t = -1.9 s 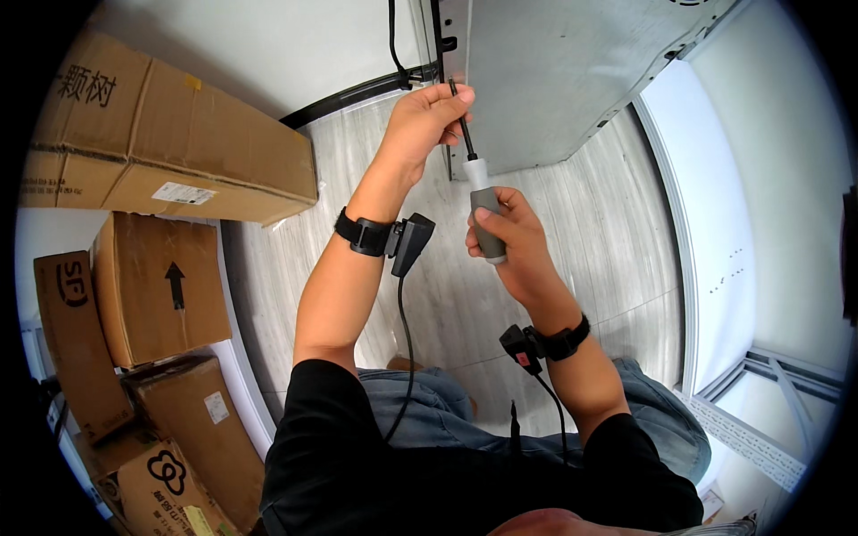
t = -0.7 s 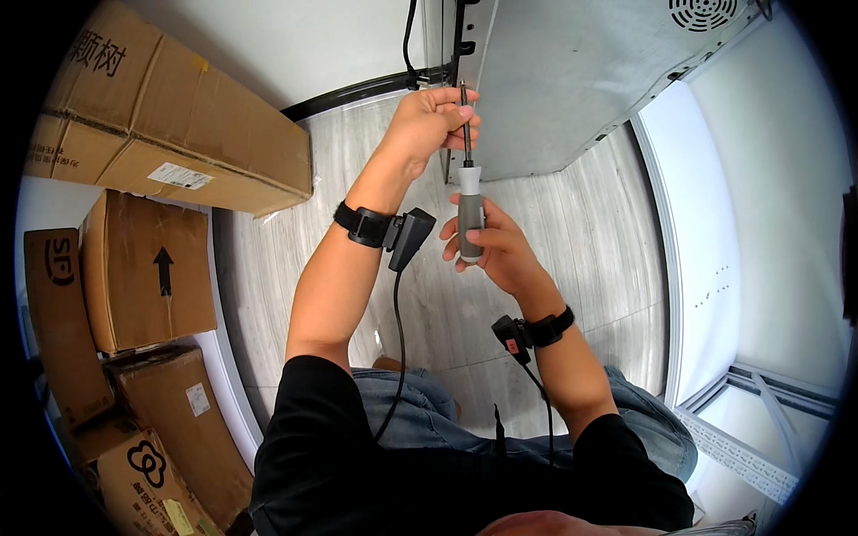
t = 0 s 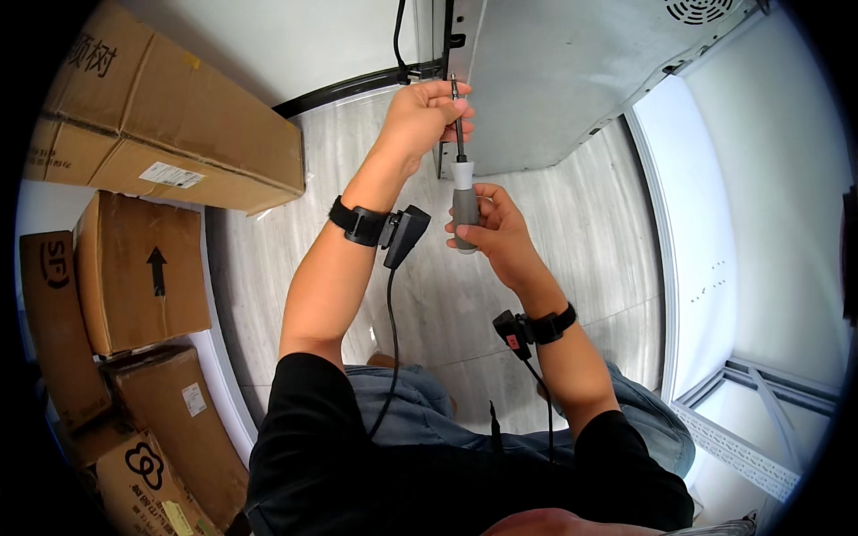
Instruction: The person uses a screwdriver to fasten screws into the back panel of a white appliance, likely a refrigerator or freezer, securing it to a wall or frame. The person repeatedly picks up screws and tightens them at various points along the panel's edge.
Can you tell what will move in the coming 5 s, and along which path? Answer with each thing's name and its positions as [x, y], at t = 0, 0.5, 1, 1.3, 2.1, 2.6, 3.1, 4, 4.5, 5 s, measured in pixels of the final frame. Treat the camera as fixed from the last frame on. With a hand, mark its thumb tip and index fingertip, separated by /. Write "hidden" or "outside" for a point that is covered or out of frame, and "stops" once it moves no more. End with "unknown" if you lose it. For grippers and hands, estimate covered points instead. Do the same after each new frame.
gray-handled screwdriver: [463, 177] [488, 189] [733, 234] [746, 300] [702, 332] [701, 332] [721, 292] [515, 286] [527, 278] [519, 270]
small metal screw: [453, 78] [572, 99] [689, 145] [733, 238] [712, 270] [703, 281] hidden hidden hidden hidden
left hand: [463, 103]/[467, 93] [467, 89]/[478, 87] [686, 139]/[690, 147] [734, 232]/[732, 236] [702, 280]/[703, 278] [699, 278]/[702, 272] [707, 229]/[701, 235] [529, 188]/[535, 192] [535, 181]/[542, 187] [552, 201]/[542, 192]
right hand: [460, 227]/[466, 192] [491, 239]/[492, 203] [747, 261]/[733, 249] [752, 314]/[744, 313] [702, 342]/[697, 339] [701, 342]/[697, 338] [725, 308]/[720, 304] [517, 302]/[500, 304] [541, 296]/[514, 300] [501, 295]/[503, 289]

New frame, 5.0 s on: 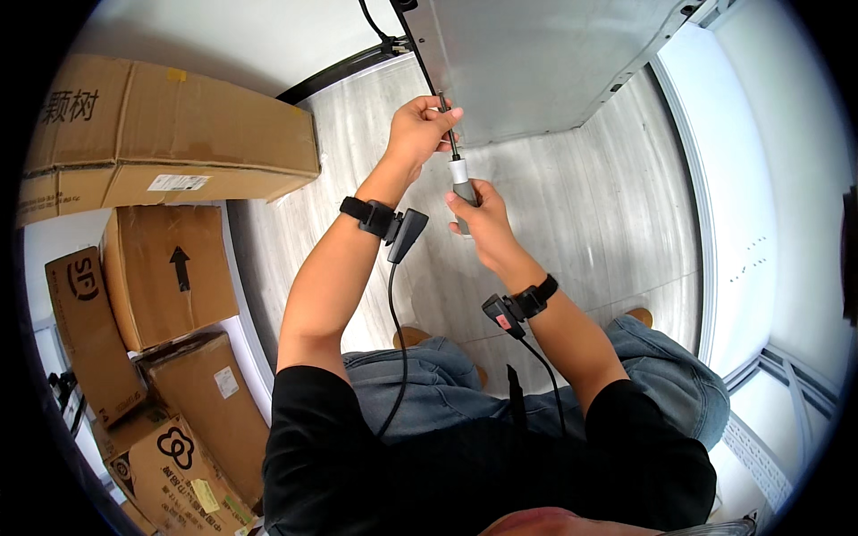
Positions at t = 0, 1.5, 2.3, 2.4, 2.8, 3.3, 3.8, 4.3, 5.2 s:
gray-handled screwdriver: [459, 170] [459, 170] [462, 170] [463, 172] [475, 180] [684, 173] [761, 262] [727, 323] [744, 276]
small metal screw: [441, 94] [445, 94] [443, 94] [444, 95] [500, 84] [615, 75] [757, 195] hidden hidden
left hand: [458, 110]/[452, 108] [461, 115]/[451, 108] [458, 102]/[452, 111] [458, 103]/[452, 113] [460, 100]/[460, 109] [611, 54]/[615, 68] [761, 188]/[756, 195] [727, 258]/[726, 255] [728, 209]/[721, 210]
right hand: [449, 192]/[455, 190] [447, 225]/[455, 195] [448, 222]/[462, 198] [448, 224]/[464, 198] [466, 229]/[474, 206] [696, 242]/[689, 203] [757, 300]/[759, 280] [716, 343]/[718, 336] [737, 303]/[739, 290]

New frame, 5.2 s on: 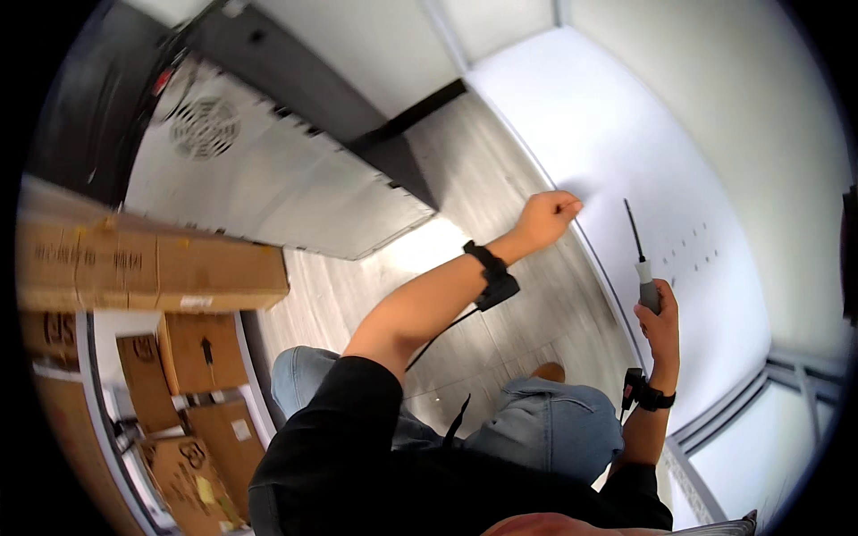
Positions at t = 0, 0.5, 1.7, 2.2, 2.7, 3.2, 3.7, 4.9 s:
gray-handled screwdriver: [643, 271] [341, 247] [352, 292] [355, 291] [356, 291] [358, 290] [364, 286] [365, 286]
left hand: [578, 206]/[577, 211] [322, 241]/[339, 231] [341, 249]/[350, 245] [342, 249]/[349, 247] [339, 250]/[347, 249] [341, 249]/[347, 249] [351, 252]/[349, 250] [350, 252]/[351, 249]
right hand: [638, 307]/[644, 290] [353, 263]/[365, 250] [356, 300]/[356, 304] [359, 298]/[358, 302] [362, 297]/[357, 303] [362, 295]/[361, 300] [361, 303]/[368, 297] [367, 311]/[367, 299]

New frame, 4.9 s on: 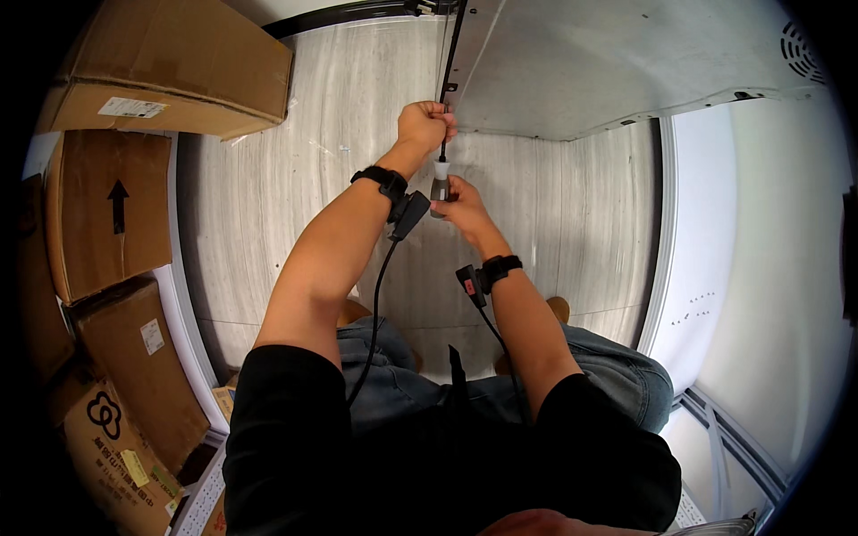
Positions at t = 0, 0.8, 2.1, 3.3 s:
gray-handled screwdriver: [441, 169] [438, 170] [443, 170] [735, 248]
small metal screw: [446, 106] [445, 107] hidden [703, 178]
left hand: [450, 117]/[449, 113] [453, 117]/[446, 114] [451, 103]/[452, 112] [705, 173]/[703, 180]
right hand: [430, 202]/[433, 186] [425, 212]/[428, 193] [423, 217]/[434, 194] [745, 266]/[728, 264]

